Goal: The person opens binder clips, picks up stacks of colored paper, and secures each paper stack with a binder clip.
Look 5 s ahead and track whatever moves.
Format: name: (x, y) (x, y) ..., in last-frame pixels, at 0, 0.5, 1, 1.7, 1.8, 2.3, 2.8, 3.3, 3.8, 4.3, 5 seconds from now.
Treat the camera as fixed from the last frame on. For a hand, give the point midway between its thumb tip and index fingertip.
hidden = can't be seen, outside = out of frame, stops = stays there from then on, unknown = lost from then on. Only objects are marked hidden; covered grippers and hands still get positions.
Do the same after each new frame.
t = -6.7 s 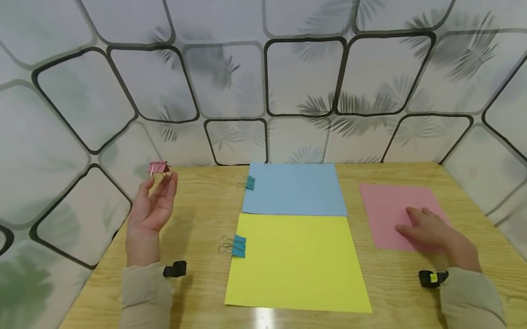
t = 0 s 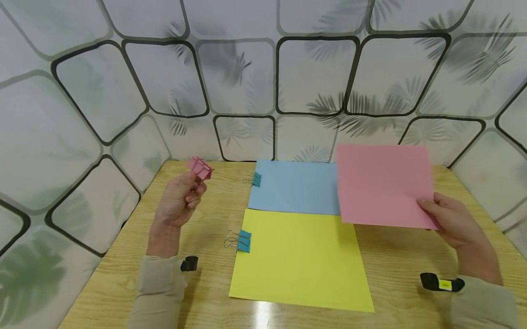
pink binder clip: (201, 168) (218, 173) (241, 181) (259, 195) (259, 195) (263, 200) (266, 204) stops
pink paper stack: hidden hidden hidden (338, 197) (335, 198) (324, 198) (320, 202) (316, 205) (313, 206) stops
left hand: (197, 176) (213, 179) (235, 188) (252, 201) (252, 201) (253, 206) (256, 210) (259, 211) (260, 212) (261, 213) (264, 207)

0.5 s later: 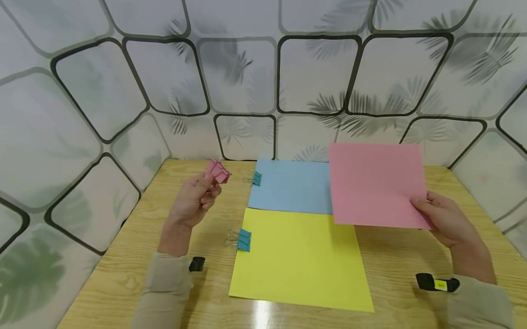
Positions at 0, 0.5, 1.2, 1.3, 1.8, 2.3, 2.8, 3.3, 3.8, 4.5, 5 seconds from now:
pink binder clip: (218, 172) (242, 181) (259, 195) (259, 195) (264, 199) (267, 203) (269, 206) (270, 207) (271, 207) (270, 205) (269, 204)
pink paper stack: hidden hidden (339, 197) (336, 198) (324, 197) (320, 202) (317, 204) (313, 206) stops
left hand: (214, 178) (235, 187) (252, 200) (252, 200) (254, 205) (257, 209) (259, 211) (261, 211) (261, 212) (264, 206) (260, 204)

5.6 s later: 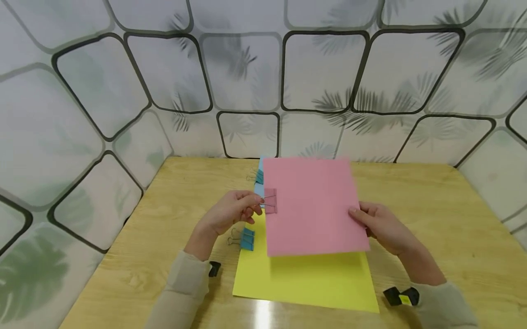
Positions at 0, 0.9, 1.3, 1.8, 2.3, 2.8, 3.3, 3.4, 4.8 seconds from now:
pink binder clip: (270, 201) (269, 202) (272, 200) (281, 197) (299, 195) (315, 199) (328, 203) (332, 203) (376, 204)
pink paper stack: (313, 207) (312, 207) (313, 206) (323, 203) (342, 202) (359, 207) (371, 209) (375, 211) (417, 214)
left hand: (261, 203) (258, 204) (260, 202) (271, 199) (290, 193) (304, 197) (314, 205) (317, 206) (360, 204)
right hand: (344, 212) (347, 221) (346, 218) (357, 214) (376, 216) (393, 217) (408, 217) (412, 218) (455, 224)

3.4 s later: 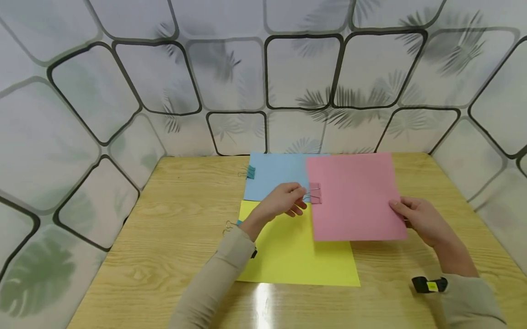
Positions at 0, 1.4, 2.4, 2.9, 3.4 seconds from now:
pink binder clip: (315, 193) (354, 191) (362, 195) (362, 197) hidden
pink paper stack: (355, 197) (392, 199) (398, 203) (397, 204) hidden
left hand: (302, 196) (341, 192) (351, 195) (355, 197) unknown
right hand: (386, 202) (424, 205) (432, 206) (430, 206) unknown

